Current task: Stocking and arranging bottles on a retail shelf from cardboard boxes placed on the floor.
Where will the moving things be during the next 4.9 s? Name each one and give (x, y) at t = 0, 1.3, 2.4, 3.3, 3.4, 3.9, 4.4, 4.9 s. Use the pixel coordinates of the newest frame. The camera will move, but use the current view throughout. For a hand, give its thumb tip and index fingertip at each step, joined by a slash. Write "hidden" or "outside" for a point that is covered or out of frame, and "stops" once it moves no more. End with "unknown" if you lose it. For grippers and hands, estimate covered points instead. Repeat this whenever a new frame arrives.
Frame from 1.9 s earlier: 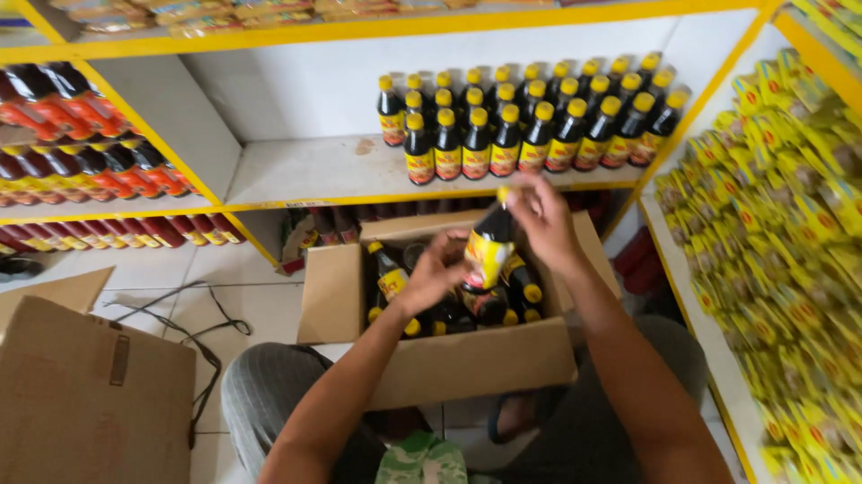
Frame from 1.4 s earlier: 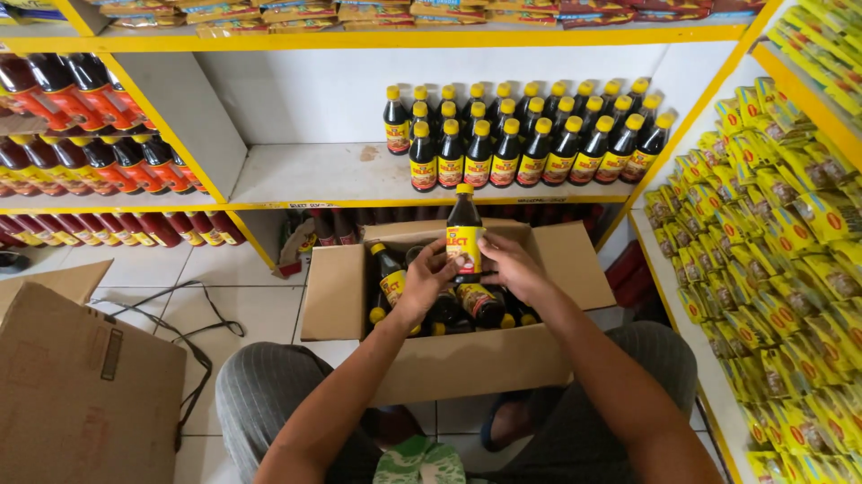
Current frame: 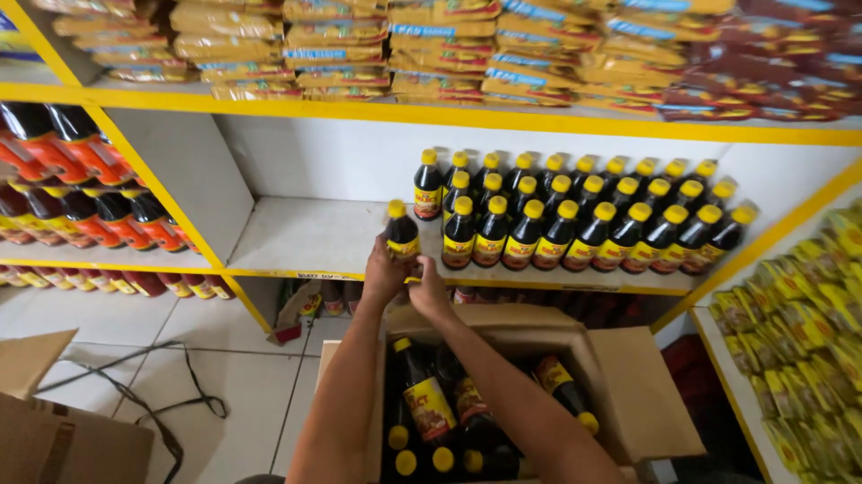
dark sauce bottle with yellow cap: (400, 234) (438, 213) stops
dark sauce bottle with yellow cap: hidden hidden (556, 428) (539, 385) (532, 385) (431, 285) (414, 258) (420, 249)
left hand: (413, 262)/(391, 235) (424, 254)/(420, 228) (501, 400)/(500, 395) (512, 415)/(496, 340) (506, 411)/(492, 337) (430, 313)/(404, 260) (409, 290)/(388, 241) (404, 282)/(391, 241)
right hand: (411, 278)/(419, 252) (426, 284)/(434, 243) (521, 406)/(530, 383) (514, 401)/(522, 350) (509, 398)/(524, 346) (436, 302)/(447, 275) (409, 290)/(422, 268) (402, 302)/(416, 274)

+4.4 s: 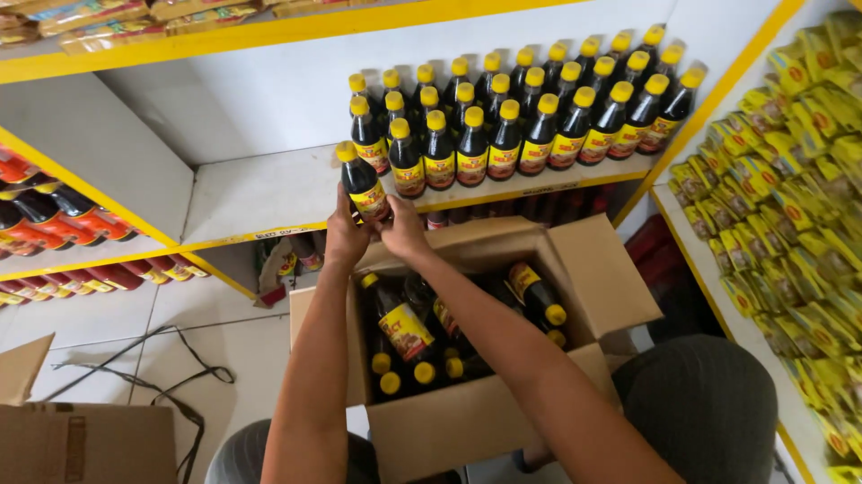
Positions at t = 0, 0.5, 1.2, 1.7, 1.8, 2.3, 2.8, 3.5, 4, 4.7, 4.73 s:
dark sauce bottle with yellow cap: (362, 186) (364, 177) (378, 166) stops
dark sauce bottle with yellow cap: hidden hidden hidden hidden hidden (563, 354) (515, 289) (499, 274) (356, 206) (321, 157) (322, 156)
left hand: (375, 222)/(339, 176) (368, 215)/(343, 176) (372, 222)/(352, 186) (482, 278)/(486, 269) (507, 293)/(509, 279) (514, 337)/(519, 288) (513, 316)/(508, 293) (507, 312)/(497, 281) (385, 244)/(357, 217) (345, 193)/(320, 167) (343, 189)/(320, 163)
right hand: (375, 222)/(382, 197) (371, 235)/(379, 205) (373, 238)/(370, 229) (516, 305)/(519, 284) (520, 292)/(520, 273) (545, 286)/(546, 286) (532, 262)/(531, 243) (516, 286)/(505, 255) (394, 241)/(382, 209) (351, 214)/(346, 188) (351, 215)/(347, 186)

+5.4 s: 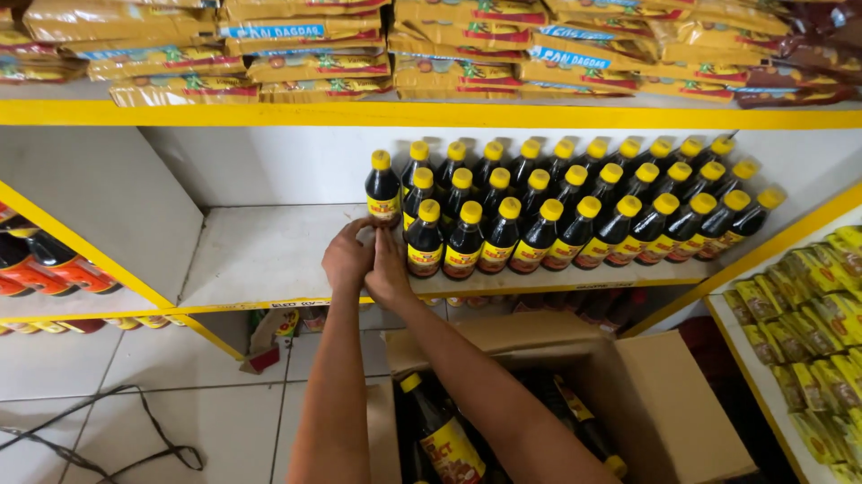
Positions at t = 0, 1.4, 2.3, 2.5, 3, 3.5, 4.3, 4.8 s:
dark sauce bottle with yellow cap: (382, 190) (403, 194) stops
dark sauce bottle with yellow cap: hidden hidden (597, 478) (608, 464) (622, 479) (581, 454) (376, 280) (380, 250)
left hand: (374, 234)/(370, 224) (479, 345)/(479, 319) (520, 410)/(507, 407) (528, 405)/(516, 393) (552, 446)/(526, 387) (528, 433)/(495, 369) (375, 300)/(349, 256) (378, 277)/(353, 240)
right hand: (373, 269)/(381, 226) (493, 368)/(478, 351) (536, 399)/(528, 395) (555, 413)/(548, 388) (555, 451)/(558, 400) (523, 427)/(531, 373) (381, 305)/(384, 264) (382, 306)/(379, 275)

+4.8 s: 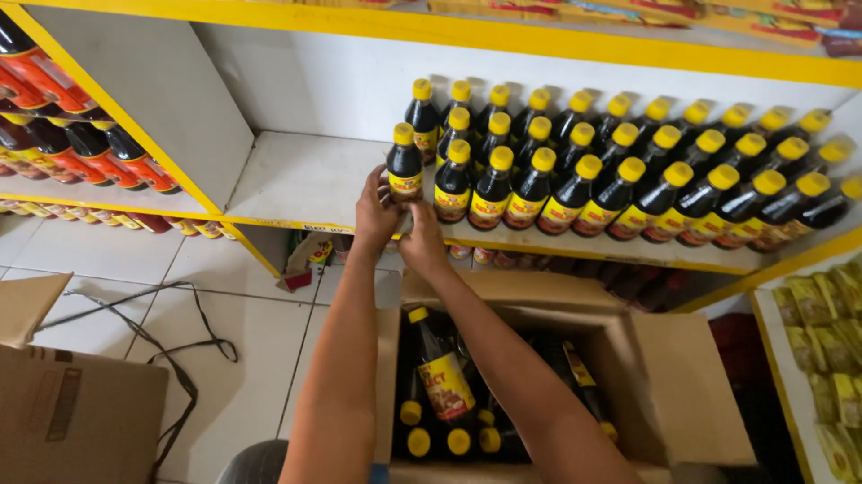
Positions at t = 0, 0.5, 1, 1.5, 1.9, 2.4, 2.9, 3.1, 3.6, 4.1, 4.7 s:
dark sauce bottle with yellow cap: (404, 165) (421, 156) (426, 154) stops
dark sauce bottle with yellow cap: hidden hidden hidden hidden hidden (606, 431) (650, 447) (599, 406) (593, 407) (581, 379) (419, 229)
left hand: (406, 205)/(386, 167) (410, 196)/(398, 177) (401, 203)/(410, 180) (416, 224)/(418, 198) (500, 313)/(506, 296) (544, 390)/(537, 363) (561, 386)/(533, 331) (527, 339)/(526, 323) (524, 350)/(532, 326) (525, 347)/(513, 297) (423, 249)/(402, 204)
right hand: (407, 232)/(407, 203) (412, 230)/(414, 203) (408, 235)/(419, 187) (434, 256)/(422, 225) (542, 338)/(540, 325) (555, 369)/(574, 344) (601, 302)/(588, 312) (565, 323)/(548, 334) (550, 351)/(533, 336) (549, 322)/(541, 289) (433, 253)/(435, 212)

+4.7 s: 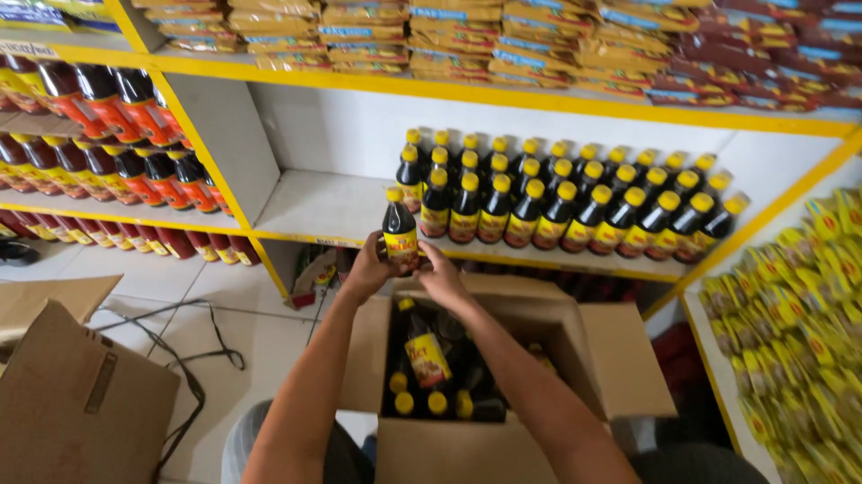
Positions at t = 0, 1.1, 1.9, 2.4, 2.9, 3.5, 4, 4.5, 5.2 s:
dark sauce bottle with yellow cap: (399, 233) (399, 224) (402, 219) (410, 203) stops
dark sauce bottle with yellow cap: hidden hidden hidden hidden hidden (497, 324) (479, 314) (486, 325) (408, 262)
left hand: (408, 268)/(392, 231) (404, 257)/(388, 247) (401, 258)/(392, 237) (406, 263)/(396, 242) (456, 316)/(455, 311) (458, 329)/(455, 330) (473, 326)/(478, 320) (478, 365)/(469, 316) (419, 305)/(410, 275)
right hand: (416, 272)/(419, 239) (404, 274)/(414, 252) (408, 281)/(421, 245) (418, 269)/(421, 257) (447, 347)/(449, 322) (480, 327)/(496, 299) (499, 340)/(492, 324) (493, 350)/(481, 328) (426, 290)/(427, 267)

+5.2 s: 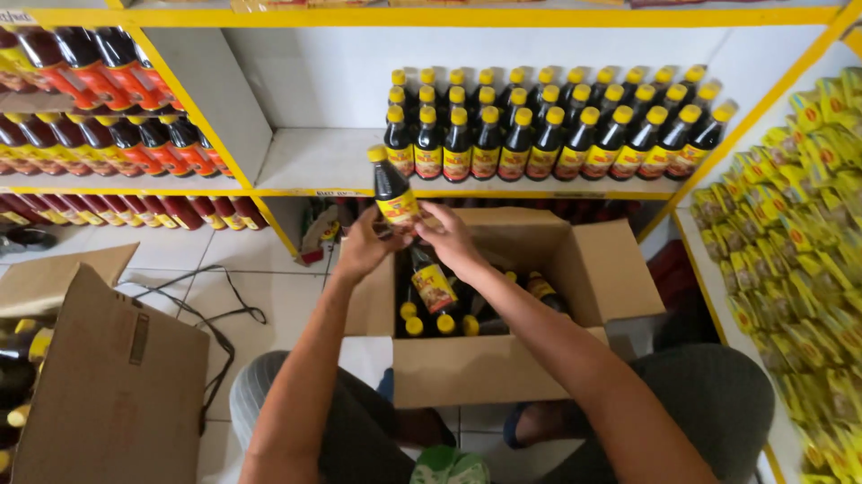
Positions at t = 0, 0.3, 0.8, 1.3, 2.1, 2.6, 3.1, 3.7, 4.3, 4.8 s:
dark sauce bottle with yellow cap: (393, 192) (345, 153) (358, 140) (371, 112) (384, 93) (384, 95) (367, 107) stops
dark sauce bottle with yellow cap: (430, 281) (430, 281) (430, 281) (430, 281) (430, 281) (430, 281) (430, 281) (414, 271) (456, 272) (441, 265)
left hand: (411, 238)/(399, 211) (364, 188)/(345, 168) (371, 171)/(351, 141) (379, 143)/(361, 129) (384, 141)/(382, 125) (391, 128)/(393, 129) (414, 183)/(403, 199) (442, 271)/(436, 274) (452, 279)/(448, 266) (454, 287)/(444, 257)
right hand: (416, 223)/(416, 201) (374, 193)/(371, 165) (372, 193)/(376, 159) (381, 176)/(388, 141) (385, 154)/(397, 133) (384, 157)/(377, 149) (431, 230)/(428, 230) (436, 280)/(435, 269) (461, 281)/(457, 252) (458, 284)/(460, 244)

